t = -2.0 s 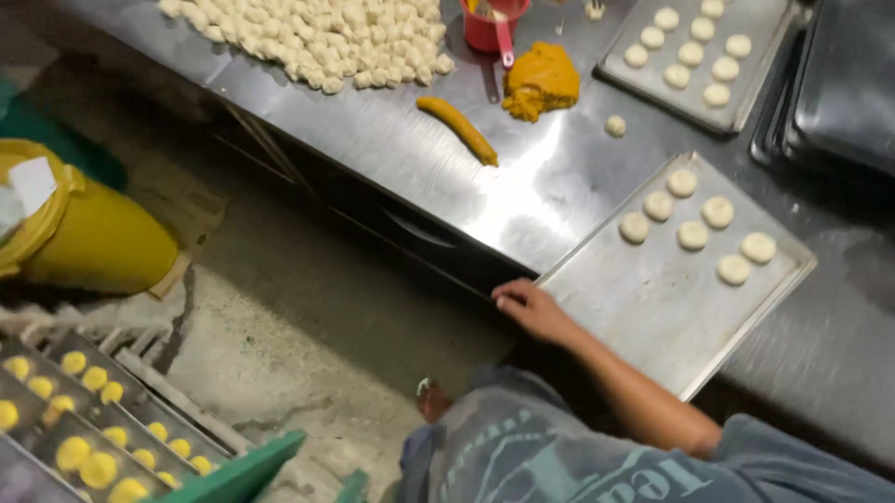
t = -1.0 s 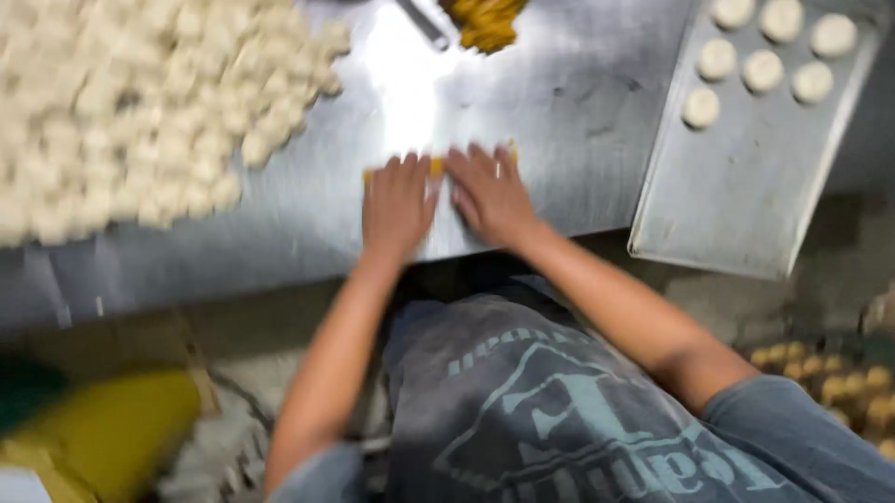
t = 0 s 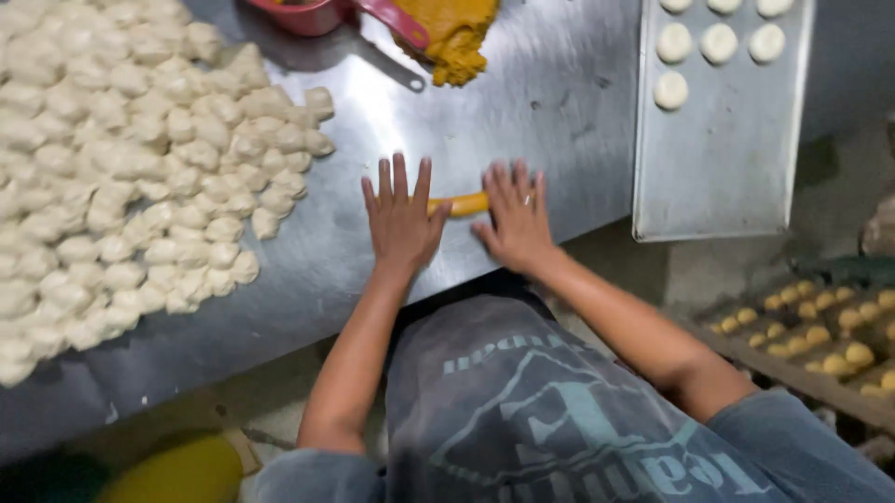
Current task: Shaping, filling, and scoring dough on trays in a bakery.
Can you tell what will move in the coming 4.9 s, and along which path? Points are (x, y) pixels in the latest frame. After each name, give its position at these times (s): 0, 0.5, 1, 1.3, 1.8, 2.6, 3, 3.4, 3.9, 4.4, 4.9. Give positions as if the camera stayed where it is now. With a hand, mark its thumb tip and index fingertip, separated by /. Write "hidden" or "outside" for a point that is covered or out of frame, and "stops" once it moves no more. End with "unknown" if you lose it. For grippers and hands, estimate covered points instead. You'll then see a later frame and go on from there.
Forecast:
orange filling log: (459, 205) (451, 179) (451, 179) (460, 185) (450, 159) (452, 178) stops
white dough piece: (319, 103) (341, 118) (478, 266) (421, 292) (473, 282) (515, 239) (511, 271) (535, 270) (614, 240) (569, 223) (584, 214)
small orange filling piece: hidden hidden hidden hidden hidden (522, 236) (509, 266) hidden hidden hidden hidden
left hand: (448, 204)/(424, 159) (344, 129)/(332, 114) (472, 263)/(472, 262) (417, 290)/(413, 283) (469, 281)/(466, 271) (522, 235)/(531, 220) (499, 273)/(507, 244) (529, 277)/(531, 245) (605, 241)/(606, 222) (561, 211)/(561, 210) (568, 212)/(563, 179)
right hand: (474, 225)/(490, 174) (528, 219)/(541, 184) (521, 245)/(517, 219) (545, 199)/(543, 174) (529, 169)/(524, 154) (546, 249)/(536, 236) (520, 270)/(512, 247) (526, 261)/(527, 250) (609, 238)/(603, 222) (568, 212)/(566, 206) (594, 221)/(592, 207)

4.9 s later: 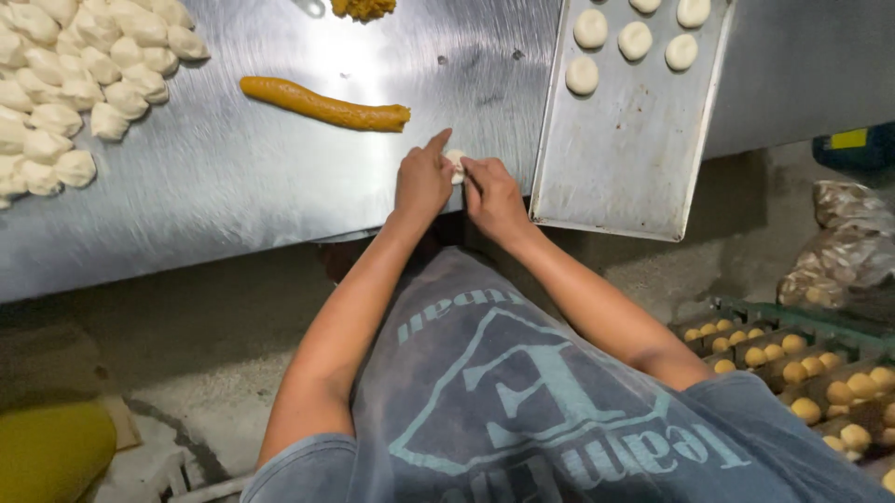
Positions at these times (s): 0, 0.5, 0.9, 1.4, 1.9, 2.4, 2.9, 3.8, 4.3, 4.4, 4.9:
orange filling log: (326, 109) (326, 109) (326, 109) (326, 109) (326, 109) (326, 109) (326, 109) (299, 99) (284, 105) stops
white dough piece: (454, 166) (454, 169) (442, 156) (482, 166) (599, 81) (574, 72) (595, 75) stops
white dough piece: (189, 45) (189, 45) (189, 45) (159, 29) (288, 151) (298, 155) (370, 181) (216, 223) (295, 208) (320, 199) (349, 187)
small orange filling piece: hidden hidden hidden hidden hidden hidden hidden hidden hidden (383, 158) (406, 128)
left hand: (448, 166)/(444, 130) (271, 244)/(263, 209) (207, 194)/(196, 168) (158, 40)/(162, 45) (280, 154)/(273, 149) (287, 159)/(278, 138) (374, 176)/(368, 177) (212, 225)/(222, 213) (288, 204)/(295, 200) (313, 196)/(324, 195) (345, 190)/(355, 183)
right hand: (469, 178)/(466, 160) (449, 126)/(492, 92) (446, 112)/(476, 79) (489, 174)/(496, 150) (590, 96)/(603, 73) (572, 111)/(569, 72) (378, 186)/(379, 185) (376, 118)/(374, 101) (405, 139)/(385, 122) (398, 166)/(380, 151) (417, 133)/(402, 118)

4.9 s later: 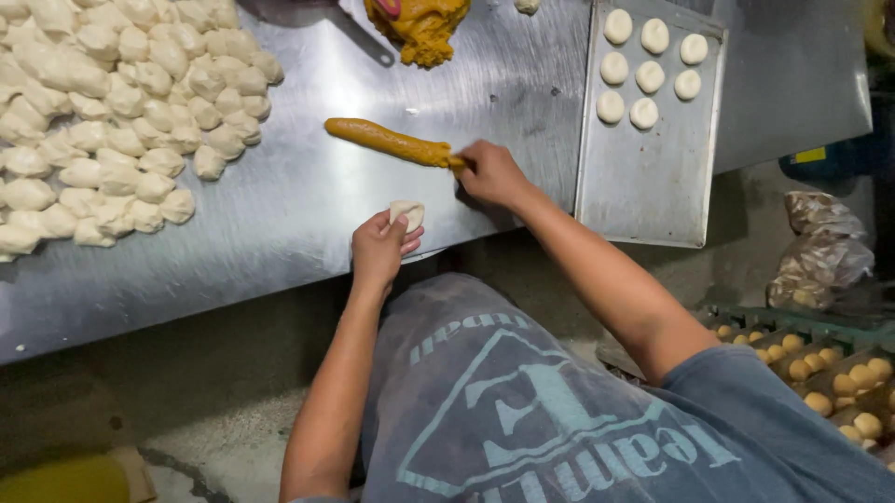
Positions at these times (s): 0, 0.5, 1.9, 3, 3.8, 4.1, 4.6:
white dough piece: (407, 215) (383, 225) (501, 204) (484, 196) (486, 205) (484, 188) (544, 198)
small orange filling piece: (457, 162) (398, 229) hidden hidden hidden hidden hidden
left hand: (406, 218)/(411, 211) (396, 228)/(407, 218) (492, 219)/(485, 177) (468, 187)/(465, 181) (304, 278)/(298, 254) (245, 260)/(235, 239) (216, 197)/(198, 195)
right hand: (468, 166)/(454, 152) (414, 242)/(403, 225) (495, 199)/(490, 188) (488, 202)/(488, 193) (475, 158)/(515, 128) (475, 140)/(503, 105) (547, 199)/(554, 184)

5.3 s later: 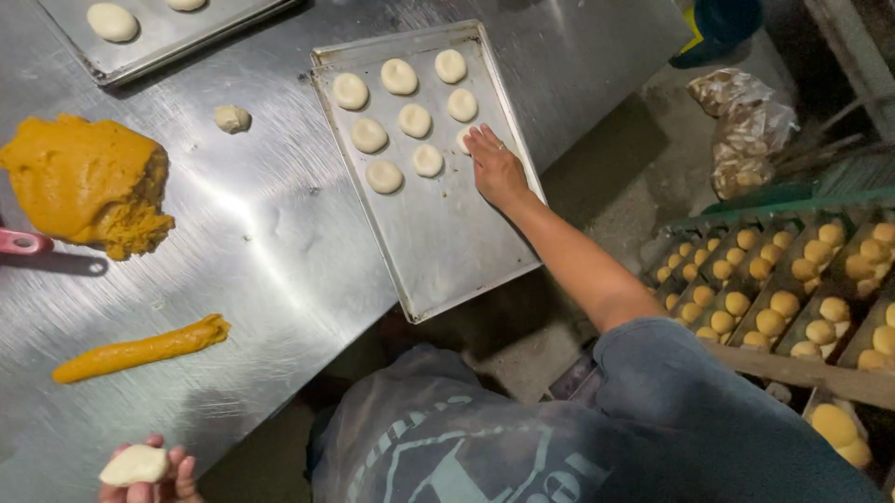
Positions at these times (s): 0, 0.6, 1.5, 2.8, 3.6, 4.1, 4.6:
orange filling log: (143, 351) (143, 351) (132, 360) (73, 377) stops
white dough piece: (468, 140) (431, 143) stops
white dough piece: (136, 465) (268, 399) outside outside outside (228, 416) (242, 385)
left hand: (121, 482)/(120, 464) (282, 380)/(281, 364) outside (91, 468)/(99, 424) outside/(80, 466) (251, 394)/(242, 366) (255, 357)/(254, 356)
right hand: (478, 156)/(467, 138) (314, 379)/(293, 344) (192, 360)/(178, 331) (117, 457)/(97, 444) (145, 468)/(131, 451) (278, 380)/(262, 360) (267, 354)/(266, 348)

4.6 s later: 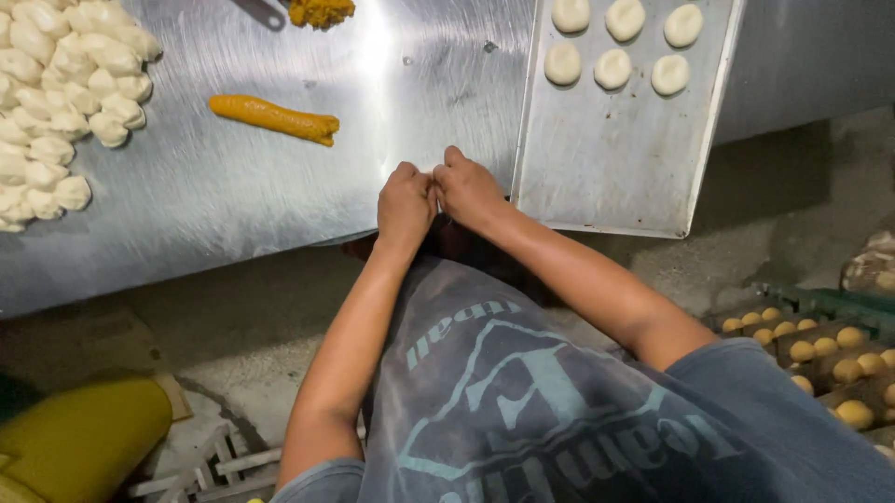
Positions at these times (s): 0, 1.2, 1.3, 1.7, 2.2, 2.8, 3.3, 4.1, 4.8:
orange filling log: (274, 117) (274, 117) (274, 117) (274, 117) (274, 117) (274, 117) (274, 117) (289, 122) (240, 115)
white dough piece: (436, 193) (439, 200) (440, 199) (458, 177) (602, 175) (573, 101) (531, 109) stops
white dough piece: hidden hidden hidden hidden (173, 192) (322, 212) (378, 207) (168, 246) (294, 171)
left hand: (431, 184)/(430, 183) (236, 257)/(217, 216) (230, 259)/(211, 220) (172, 189)/(154, 163) (189, 202)/(162, 205) (318, 215)/(308, 197) (377, 205)/(377, 201) (154, 241)/(168, 237) (287, 172)/(298, 161)
right hand: (438, 188)/(439, 183) (431, 152)/(464, 110) (434, 149)/(457, 107) (466, 183)/(485, 169) (620, 188)/(608, 166) (574, 139)/(568, 101) (401, 222)/(396, 191) (333, 136)/(341, 117) (342, 148)/(324, 126)

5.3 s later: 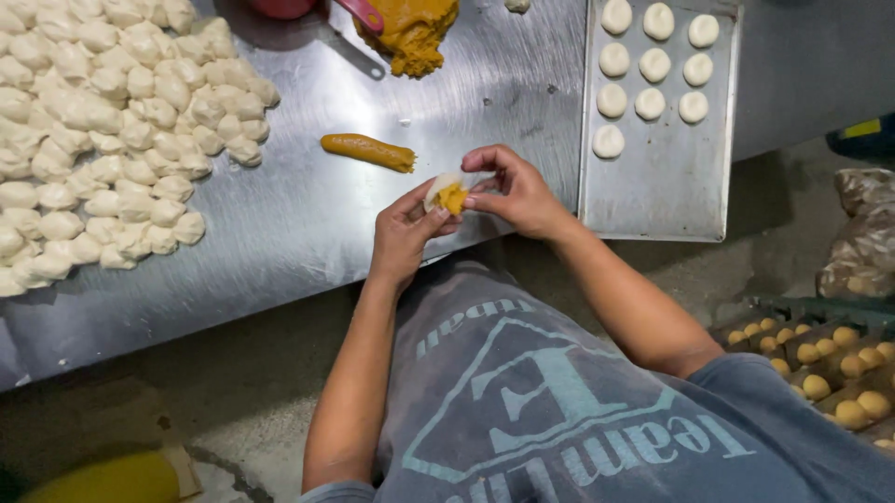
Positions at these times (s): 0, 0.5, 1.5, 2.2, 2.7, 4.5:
white dough piece: (447, 193) (403, 216) (533, 227) (490, 192) (505, 193) (621, 125)
small orange filling piece: (452, 198) (403, 212) hidden hidden hidden hidden
left hand: (443, 210)/(441, 179) (405, 220)/(393, 188) (529, 235)/(537, 213) (475, 195)/(477, 181) (495, 213)/(495, 181) (170, 219)/(181, 207)
right hand: (467, 200)/(460, 174) (419, 221)/(407, 201) (540, 229)/(537, 217) (504, 197)/(496, 177) (520, 219)/(502, 190) (619, 138)/(624, 120)

